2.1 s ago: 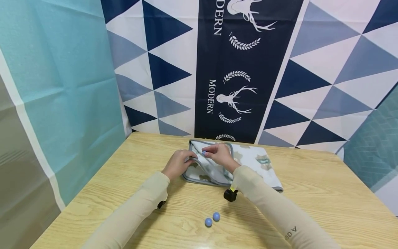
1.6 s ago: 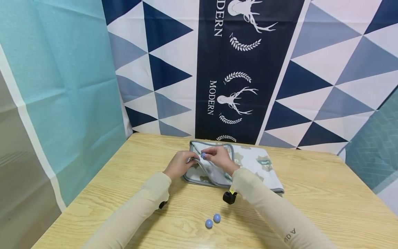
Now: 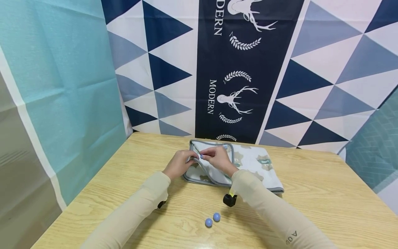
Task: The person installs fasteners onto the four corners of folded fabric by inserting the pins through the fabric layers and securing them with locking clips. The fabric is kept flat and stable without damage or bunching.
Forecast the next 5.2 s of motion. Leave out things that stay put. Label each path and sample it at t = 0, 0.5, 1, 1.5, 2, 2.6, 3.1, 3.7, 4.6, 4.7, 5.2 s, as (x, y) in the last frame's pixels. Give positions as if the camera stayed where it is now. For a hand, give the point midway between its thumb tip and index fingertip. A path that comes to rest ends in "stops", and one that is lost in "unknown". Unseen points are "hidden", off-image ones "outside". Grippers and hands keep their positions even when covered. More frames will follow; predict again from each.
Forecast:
left hand: (204, 160) (203, 160) (203, 159) (194, 160) (170, 187) (165, 190) (165, 190) (175, 187) (187, 181) (188, 180) (193, 177)
right hand: (207, 155) (206, 155) (205, 161) (208, 157) (214, 152) (228, 148) (238, 147) (236, 146) (198, 181) (198, 180) (204, 168)

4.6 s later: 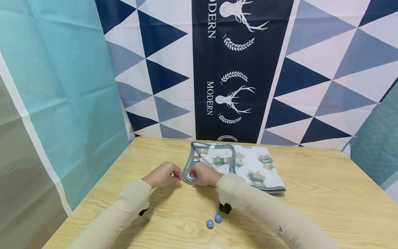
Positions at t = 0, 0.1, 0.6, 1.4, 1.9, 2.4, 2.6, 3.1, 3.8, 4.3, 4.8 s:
round blue fastener: (218, 218) (218, 218) (218, 218) (218, 218) (218, 218) (218, 218) (218, 218) (218, 218) (218, 218) (219, 217) (209, 171)
left hand: (186, 181) (187, 181) (192, 177) (200, 167) (201, 166) (203, 157) (205, 159) (205, 159) (204, 162) stops
right hand: (198, 181) (198, 180) (204, 168) (208, 159) (209, 159) (207, 160) (207, 159) (207, 159) (211, 189) (221, 218) (213, 172)

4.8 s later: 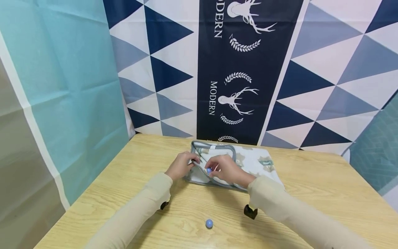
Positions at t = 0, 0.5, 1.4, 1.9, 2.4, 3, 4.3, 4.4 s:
round blue fastener: (210, 171) (209, 158) (205, 157) (204, 158) hidden hidden hidden hidden
left hand: (204, 164) (206, 164) (207, 164) (206, 160) (205, 159) (185, 171) (169, 191) (171, 189)
right hand: (214, 173) (214, 159) (211, 158) (210, 159) (208, 159) (216, 152) (232, 148) (221, 154)

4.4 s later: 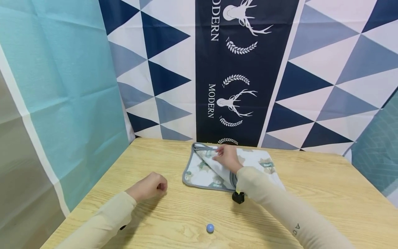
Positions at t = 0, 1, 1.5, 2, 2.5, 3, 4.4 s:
round blue fastener: (210, 228) (210, 228) (210, 228) (210, 228) (210, 228) hidden (203, 161)
left hand: (170, 193) (192, 173) (198, 169) (199, 162) (200, 163) (200, 165) (202, 166)
right hand: (220, 157) (205, 161) (205, 160) (203, 161) (202, 164) (208, 225) (209, 161)

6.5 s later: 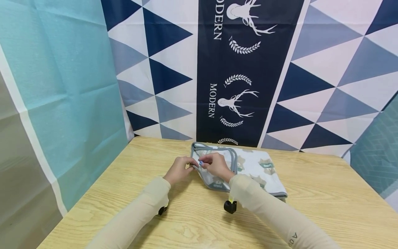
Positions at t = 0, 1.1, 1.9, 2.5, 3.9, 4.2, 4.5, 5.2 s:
round blue fastener: (201, 163) (192, 176) (194, 177) hidden hidden hidden hidden hidden
left hand: (203, 168) (194, 181) (225, 152) (231, 150) (234, 149) (235, 152) (232, 153) (204, 161)
right hand: (207, 163) (262, 172) (267, 180) stops

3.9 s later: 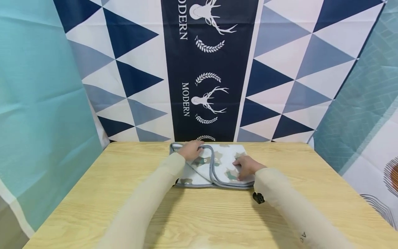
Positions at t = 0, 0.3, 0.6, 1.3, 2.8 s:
left hand: (210, 145) (211, 148) (208, 149) (180, 160) (215, 147)

